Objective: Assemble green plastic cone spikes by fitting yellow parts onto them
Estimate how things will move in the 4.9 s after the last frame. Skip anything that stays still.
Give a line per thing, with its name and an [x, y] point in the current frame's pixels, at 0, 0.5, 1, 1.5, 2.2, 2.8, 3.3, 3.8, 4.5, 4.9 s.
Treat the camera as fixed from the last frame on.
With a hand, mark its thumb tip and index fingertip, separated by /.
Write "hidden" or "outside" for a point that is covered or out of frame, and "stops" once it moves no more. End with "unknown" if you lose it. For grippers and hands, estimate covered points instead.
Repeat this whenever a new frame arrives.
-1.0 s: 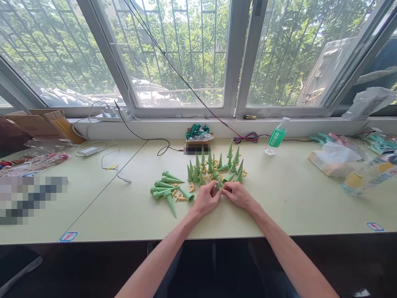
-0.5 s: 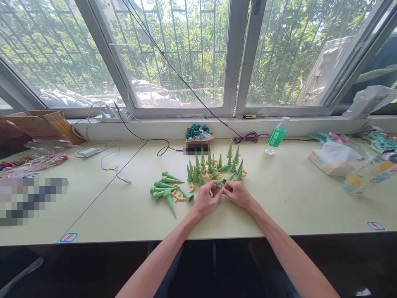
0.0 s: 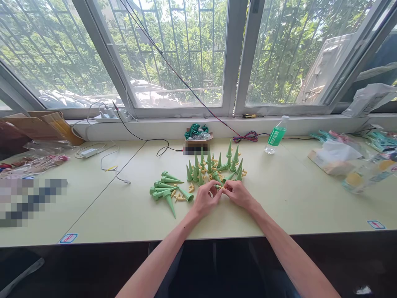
green plastic cone spike: [218, 187] [218, 188] [217, 187] [216, 188] [215, 187] [207, 192] [174, 169] [181, 174] stops
green plastic cone spike: [216, 176] [216, 176] [216, 176] [216, 176] [216, 176] [216, 176] [216, 176] [216, 176] [216, 176] [223, 185]
left hand: [222, 190]/[222, 187] [222, 190]/[221, 187] [221, 189]/[221, 187] [219, 190]/[221, 187] [219, 188]/[220, 186] [212, 190]/[214, 189] [177, 167]/[176, 175] [185, 171]/[179, 177] [171, 176]/[172, 177] [218, 185]/[223, 183]
right hand: [222, 189]/[226, 193] [222, 189]/[226, 193] [222, 189]/[227, 195] [221, 190]/[225, 196] [220, 189]/[224, 197] [220, 188]/[224, 198] [218, 188]/[226, 197] [219, 188]/[229, 196] [227, 179]/[230, 188] [227, 180]/[227, 182]

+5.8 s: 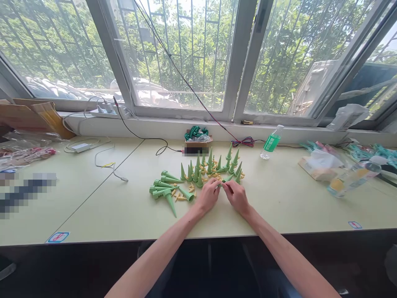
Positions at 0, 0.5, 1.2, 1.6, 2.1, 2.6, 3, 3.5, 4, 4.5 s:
green plastic cone spike: [172, 204] [172, 204] [172, 204] [172, 205] [181, 207] [181, 206] [183, 200] [179, 197] [174, 195] [174, 195]
green plastic cone spike: [187, 195] [187, 195] [187, 195] [187, 195] [187, 195] [187, 195] [195, 197] [198, 200] [182, 198] [182, 198]
left hand: [218, 187]/[224, 186] [219, 188]/[226, 181] [166, 169]/[168, 172] [169, 172]/[172, 177] [174, 172]/[175, 176] [179, 190]/[176, 178] [185, 203]/[185, 185] [202, 191]/[202, 186] [217, 185]/[218, 185] [215, 183]/[214, 185]
right hand: [224, 185]/[223, 189] [229, 184]/[226, 185] [225, 184]/[225, 184] [226, 183]/[226, 184] [226, 183]/[226, 184] [224, 185]/[224, 184] [221, 186]/[223, 190] [219, 189]/[221, 191] [221, 187]/[218, 185] [222, 186]/[218, 181]

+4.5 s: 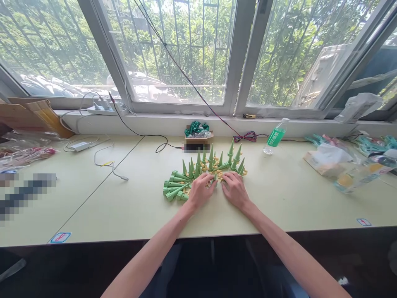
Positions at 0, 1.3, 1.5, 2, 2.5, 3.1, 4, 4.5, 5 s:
right hand: [224, 183]/[219, 178] [223, 183]/[220, 184] [222, 184]/[219, 185] [222, 184]/[219, 185] [223, 182]/[221, 186] [222, 187]/[222, 188] [225, 183]/[221, 185] stops

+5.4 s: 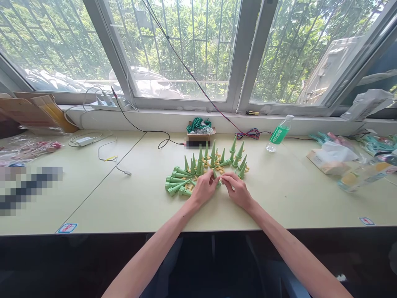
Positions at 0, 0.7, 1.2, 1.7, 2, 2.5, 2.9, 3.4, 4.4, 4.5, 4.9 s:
left hand: [219, 177]/[214, 182] [219, 178]/[214, 183] [219, 181]/[216, 185] [220, 179]/[218, 181] [220, 179]/[218, 180] [219, 180]/[220, 180] [224, 185]/[222, 178] [223, 187]/[221, 178] [220, 180]/[219, 179] [220, 181]/[219, 179] [218, 184]/[226, 178]

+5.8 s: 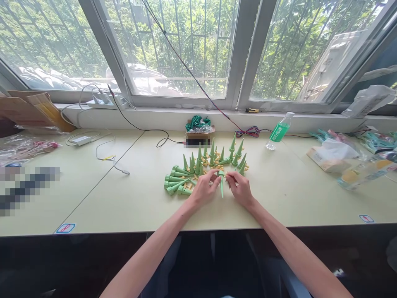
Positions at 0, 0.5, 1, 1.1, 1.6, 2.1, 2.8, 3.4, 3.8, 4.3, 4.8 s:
green plastic cone spike: [221, 181] [220, 180] [222, 174] [222, 173] [222, 176] [222, 179] [222, 179] [225, 177] [224, 180] [223, 177] [222, 178]
left hand: [221, 178]/[222, 171] [221, 180]/[221, 173] [219, 179]/[223, 174] [218, 179]/[224, 175] [217, 178]/[222, 174] [218, 175]/[216, 187] [221, 182]/[228, 175] [221, 178]/[222, 170] [223, 180]/[222, 170] [223, 181]/[223, 171] [217, 176]/[220, 190]

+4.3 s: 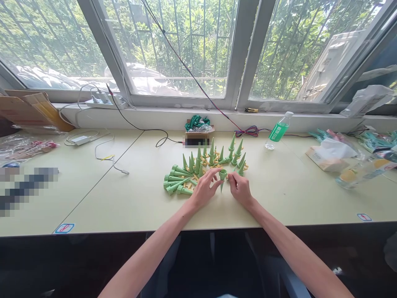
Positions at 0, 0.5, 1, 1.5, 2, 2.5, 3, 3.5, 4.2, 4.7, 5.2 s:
left hand: [222, 181]/[223, 171] [217, 176]/[220, 190] [214, 172]/[220, 191] [217, 177]/[217, 192] [218, 178]/[216, 192] [218, 180]/[213, 192] [215, 174]/[216, 190] [215, 171]/[221, 191] [223, 182]/[218, 189] [221, 182]/[226, 174] [218, 175]/[219, 188]

